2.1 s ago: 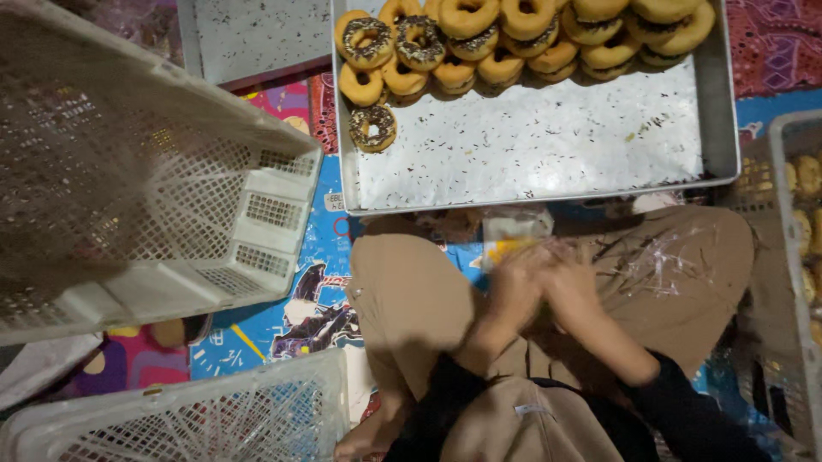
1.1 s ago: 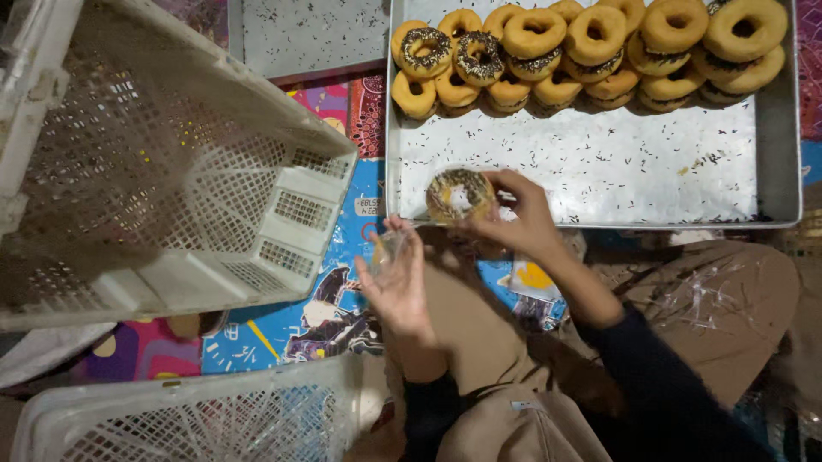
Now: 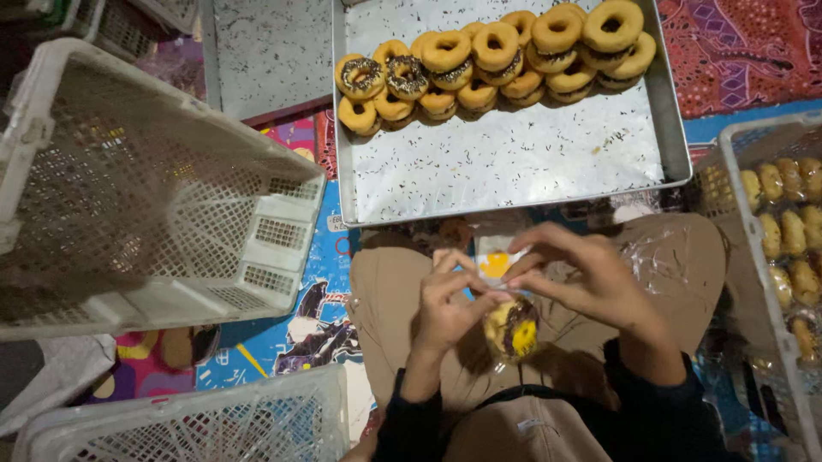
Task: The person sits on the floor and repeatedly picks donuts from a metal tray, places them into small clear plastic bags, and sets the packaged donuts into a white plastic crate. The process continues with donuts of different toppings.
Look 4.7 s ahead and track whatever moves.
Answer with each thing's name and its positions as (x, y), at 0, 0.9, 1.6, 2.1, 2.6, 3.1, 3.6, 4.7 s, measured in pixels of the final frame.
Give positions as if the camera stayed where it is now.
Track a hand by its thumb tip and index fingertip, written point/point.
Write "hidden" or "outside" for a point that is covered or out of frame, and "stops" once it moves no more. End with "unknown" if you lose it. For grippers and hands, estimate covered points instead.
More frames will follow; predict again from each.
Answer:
chocolate sprinkle donut: (511, 326) (439, 314) (435, 253) (447, 233) stops
clear bag with yellow label: (511, 321) (439, 314) (433, 253) (447, 233) stops
chocolate sprinkle donut: (613, 24) (613, 24) (613, 24) (613, 24) (613, 24) (595, 12) (469, 256) (538, 321)
clear bag with yellow label: hidden hidden (493, 244) (489, 233) (456, 215) (425, 224) (457, 244) (541, 318)
left hand: (495, 291)/(488, 289) (414, 268)/(416, 268) (414, 260)/(410, 265) (488, 242)/(474, 239) (430, 209)/(443, 204) (396, 223)/(408, 212) (422, 236)/(431, 216) (509, 317)/(504, 311)
right hand: (514, 288)/(507, 264) (532, 302)/(516, 263) (481, 247)/(488, 247) (504, 264)/(498, 253) (511, 239)/(502, 210) (572, 54)/outside (483, 278)/(489, 232) (547, 297)/(537, 284)

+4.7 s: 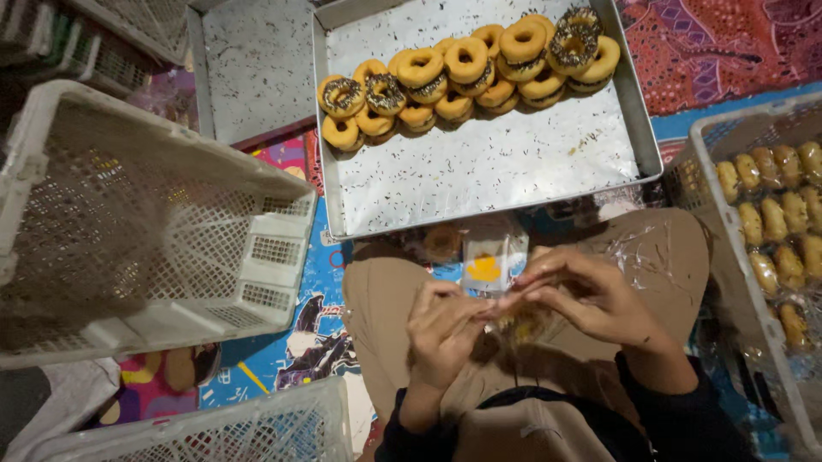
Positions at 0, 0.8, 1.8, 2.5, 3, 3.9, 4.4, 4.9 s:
chocolate sprinkle donut: (443, 241) (443, 241) (443, 240) outside outside outside hidden hidden
clear bag with yellow label: (443, 241) (443, 241) (443, 240) outside outside outside hidden hidden
chocolate sprinkle donut: (516, 321) (433, 335) hidden outside outside stops
clear bag with yellow label: (514, 316) (433, 336) hidden outside outside stops
chocolate sprinkle donut: (523, 41) (523, 41) (523, 41) (523, 41) (523, 41) (523, 41) (527, 38) (518, 58)
clear bag with yellow label: hidden hidden hidden hidden hidden (515, 247) (390, 247) (404, 235)
left hand: (489, 318)/(484, 313) (400, 289)/(401, 284) (434, 244)/(429, 241) (501, 253)/(501, 234) (387, 265)/(354, 260) (547, 278)/(547, 258) (365, 244)/(373, 234) (370, 237)/(383, 224)
right hand: (521, 296)/(512, 284) (527, 302)/(502, 273) (437, 251)/(457, 248) outside (748, 262)/(760, 240) (525, 288)/(513, 265) (505, 58)/(546, 58) (513, 48)/(552, 24)

